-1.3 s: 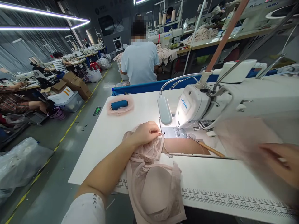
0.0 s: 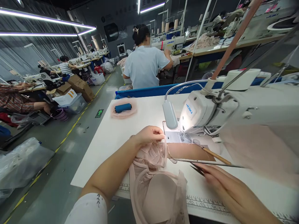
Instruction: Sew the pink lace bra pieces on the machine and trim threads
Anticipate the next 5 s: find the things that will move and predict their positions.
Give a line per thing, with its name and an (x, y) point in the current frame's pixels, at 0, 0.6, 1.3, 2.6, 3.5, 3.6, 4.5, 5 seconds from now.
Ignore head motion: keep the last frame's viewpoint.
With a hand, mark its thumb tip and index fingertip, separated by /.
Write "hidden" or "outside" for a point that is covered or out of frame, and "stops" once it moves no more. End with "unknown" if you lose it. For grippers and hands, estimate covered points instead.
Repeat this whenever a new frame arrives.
pink lace bra: (156, 180) (155, 180) (156, 179) (159, 182) (163, 178) (166, 180) (162, 181) (160, 179)
metal thread snips: (200, 169) (173, 142) (178, 140) hidden (181, 155) (182, 155) (180, 159) (179, 162)
left hand: (166, 138)/(163, 140) (167, 139)/(164, 142) (169, 142)/(165, 136) (165, 141)/(161, 139) (187, 182)/(173, 177) (181, 174)/(173, 172) (181, 170)/(176, 170) (179, 165)/(176, 169)
right hand: (200, 169)/(190, 163) (174, 145)/(172, 145) (179, 138)/(177, 148) unknown

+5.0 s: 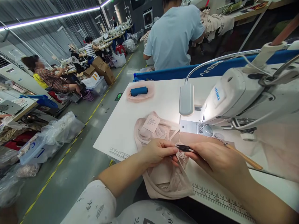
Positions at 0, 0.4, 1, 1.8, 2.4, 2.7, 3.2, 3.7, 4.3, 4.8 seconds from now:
metal thread snips: (186, 149) (186, 148) (186, 149) (187, 148) (198, 142) (189, 145) (188, 145) (195, 145) (204, 144) (203, 144)
left hand: (183, 151)/(181, 155) (184, 150)/(180, 156) (184, 151)/(180, 157) (185, 152)/(184, 155) (184, 148)/(184, 150) (183, 144)/(182, 146) (185, 145)/(183, 147) (189, 155)/(189, 154) (190, 151)/(194, 142) (200, 152)/(188, 152)
right hand: (189, 152)/(191, 153) (188, 151)/(190, 153) (187, 152)/(190, 154) (188, 152)/(190, 150) (198, 145)/(197, 146) (193, 144)/(197, 155) (192, 145)/(195, 157) (199, 144)/(195, 153) (194, 151)/(191, 145) (194, 148)/(194, 147)

